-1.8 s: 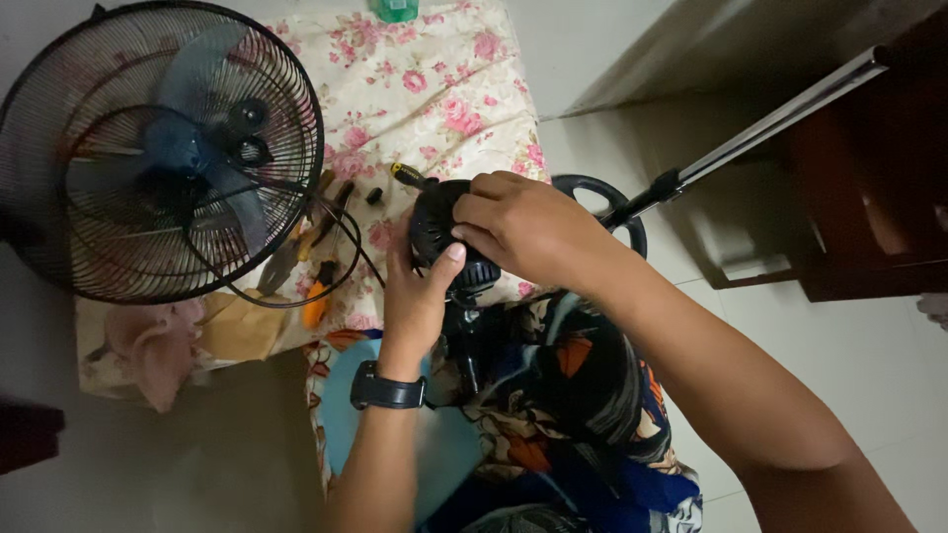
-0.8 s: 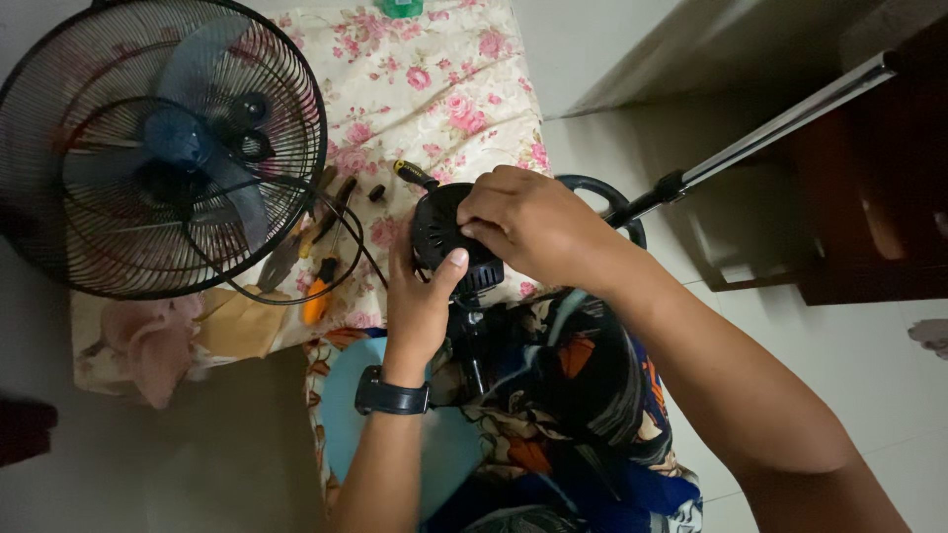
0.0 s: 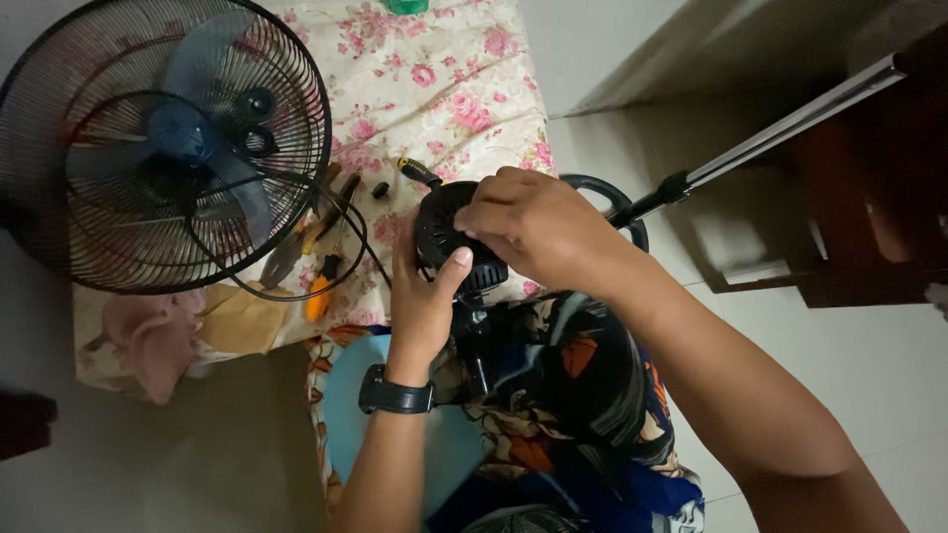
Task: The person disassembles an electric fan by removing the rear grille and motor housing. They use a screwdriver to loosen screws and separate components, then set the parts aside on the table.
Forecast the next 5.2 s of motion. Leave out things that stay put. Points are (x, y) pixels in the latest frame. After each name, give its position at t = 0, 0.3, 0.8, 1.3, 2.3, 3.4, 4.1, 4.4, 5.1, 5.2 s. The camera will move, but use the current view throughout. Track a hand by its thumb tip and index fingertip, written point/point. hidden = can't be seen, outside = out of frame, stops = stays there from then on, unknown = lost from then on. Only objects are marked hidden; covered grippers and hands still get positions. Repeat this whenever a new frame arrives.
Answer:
black fan motor housing: (458, 237) (458, 240) (458, 237) (458, 243) (481, 285) (507, 292) (448, 291) (451, 291) (466, 296) (470, 294)
left hand: (467, 252)/(426, 205) (469, 254)/(429, 205) (469, 251)/(421, 206) (468, 258)/(430, 211) (499, 319)/(435, 249) (522, 327)/(456, 258) (447, 312)/(423, 270) (468, 316)/(418, 265) (440, 306)/(424, 249) (445, 307)/(427, 253)
right hand: (477, 243)/(464, 224) (463, 241)/(475, 224) (476, 245)/(473, 228) (473, 244)/(468, 222) (529, 299)/(542, 291) (570, 301)/(567, 298) (510, 277)/(499, 264) (506, 276)/(488, 271) (509, 270)/(492, 275) (510, 266)/(495, 270)

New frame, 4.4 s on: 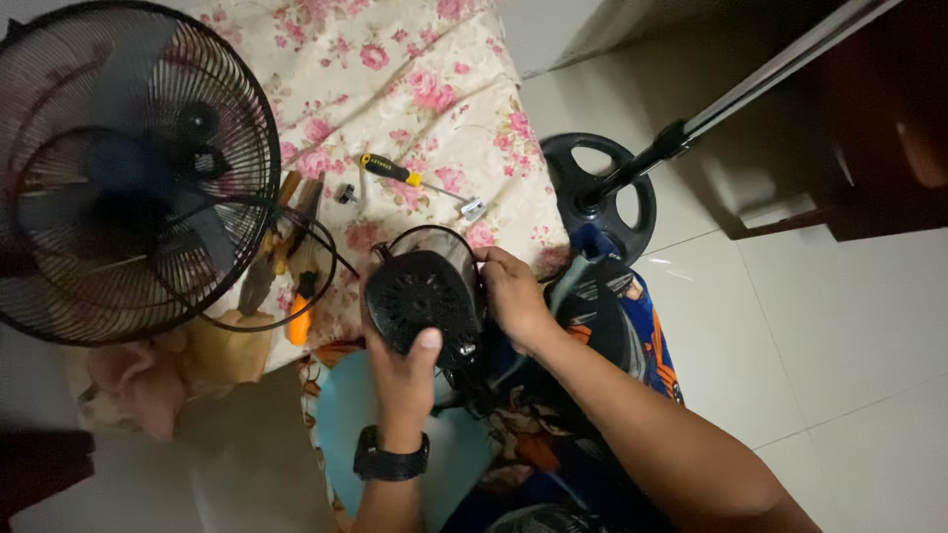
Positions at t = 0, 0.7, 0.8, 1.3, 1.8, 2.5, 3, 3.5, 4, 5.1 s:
black fan motor housing: (424, 295) (441, 298) (445, 295) (432, 326) (414, 333) (419, 336) stops
left hand: (433, 331)/(382, 275) (392, 333)/(385, 257) (399, 332)/(389, 261) (349, 302)/(407, 275) (365, 326)/(392, 304) (379, 327)/(404, 305) (353, 327)/(403, 299) (351, 319)/(403, 290) stops
right hand: (486, 266)/(467, 262) (489, 258)/(474, 264) (490, 254)/(477, 259) (475, 271)/(456, 277) (473, 269)/(456, 263) (423, 420)/(468, 283) (435, 417)/(483, 291) stops

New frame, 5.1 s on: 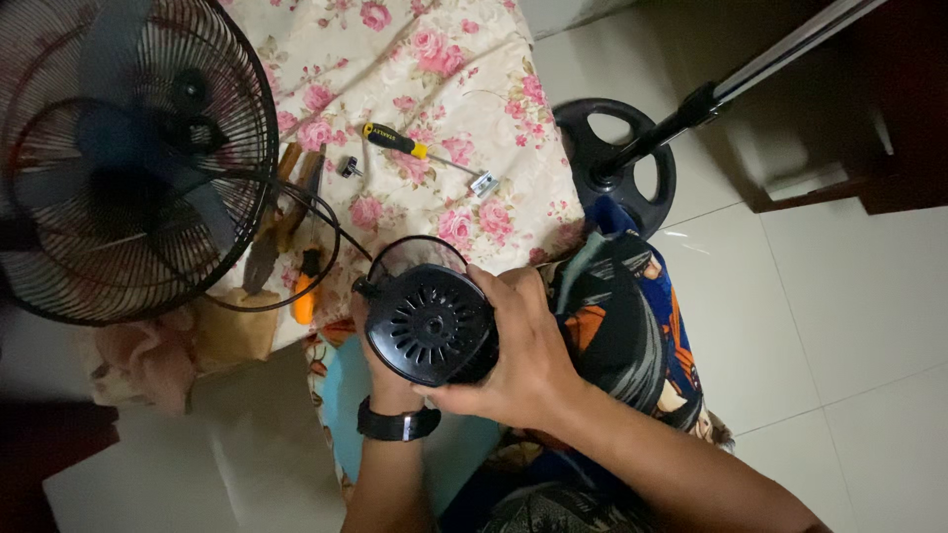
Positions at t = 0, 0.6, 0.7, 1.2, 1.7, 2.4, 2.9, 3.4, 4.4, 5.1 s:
black fan motor housing: (428, 315) (426, 318) (426, 318) (428, 312) (429, 312) (426, 304) (413, 307) (412, 306) stops
left hand: (354, 294)/(410, 273) (357, 300)/(413, 282) (356, 295)/(413, 280) (351, 288)/(416, 269) (353, 296)/(416, 274) (341, 282)/(390, 250) (347, 279)/(387, 244) (345, 275)/(405, 246) (351, 263)/(402, 230) (350, 268)/(385, 230)
right hand: (431, 394)/(480, 267) (427, 399)/(476, 268) (426, 399)/(477, 269) (428, 392)/(477, 261) (430, 398)/(476, 268) (555, 292)/(541, 274) (448, 345)/(442, 333) (423, 347)/(410, 328) (410, 344)/(411, 322) (403, 349)/(398, 309)

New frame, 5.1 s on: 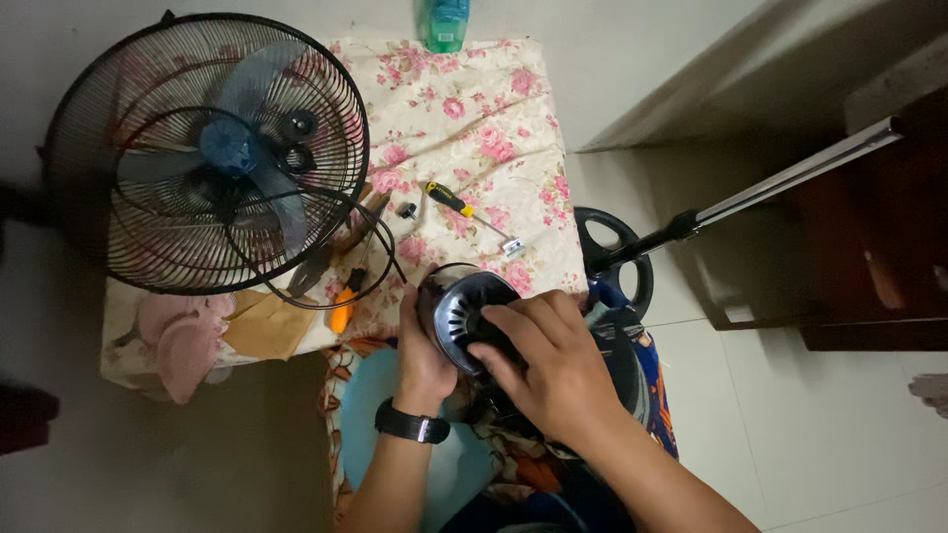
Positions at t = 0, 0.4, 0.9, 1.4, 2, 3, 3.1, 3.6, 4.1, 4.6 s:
right hand: (480, 349)/(490, 312) (485, 336)/(489, 316) (483, 335)/(479, 312) (474, 327)/(479, 309) (476, 335)/(474, 306) (466, 331)/(477, 301) (472, 331)/(474, 305) (469, 324)/(478, 304) stops

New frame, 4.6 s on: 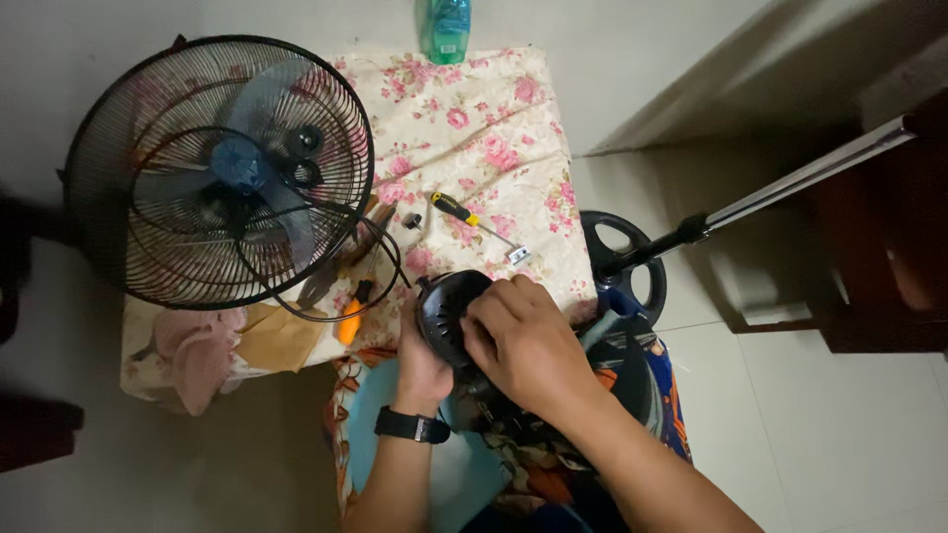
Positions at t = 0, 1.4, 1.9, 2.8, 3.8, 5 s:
black fan motor housing: (458, 320) (454, 316) (450, 310) (449, 305) stops
black and yellow screwdriver: (471, 219) (471, 219) (471, 219) (471, 216) (576, 146) (510, 227)
left hand: (408, 294)/(453, 280) (409, 290)/(452, 278) (396, 294)/(432, 278) (432, 314)/(406, 281) (433, 310)/(410, 273) (438, 309)/(414, 269)
right hand: (464, 329)/(475, 314) (463, 319)/(482, 309) (506, 313)/(488, 293) (492, 240)/(496, 220) (567, 160)/(570, 140) (499, 243)/(503, 218)

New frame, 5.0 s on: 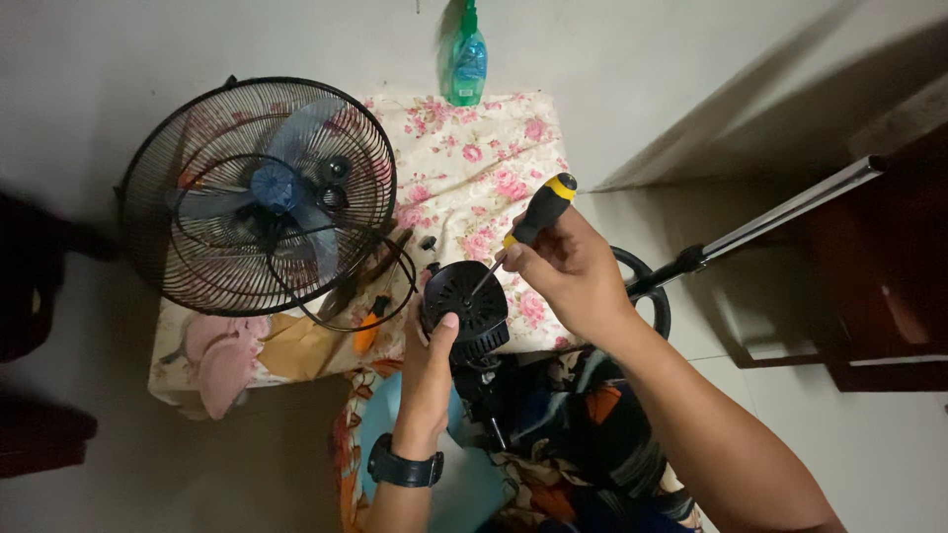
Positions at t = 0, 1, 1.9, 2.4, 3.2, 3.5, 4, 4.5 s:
black and yellow screwdriver: (521, 232) (490, 242) (480, 262) (474, 276) (477, 244) (481, 263) hidden hidden
right hand: (509, 252)/(513, 231) (476, 267)/(484, 162) (453, 240)/(472, 197) (455, 280)/(440, 210) (440, 253)/(464, 191) (465, 238)/(489, 201) (478, 252)/(503, 208) (444, 275)/(460, 237)

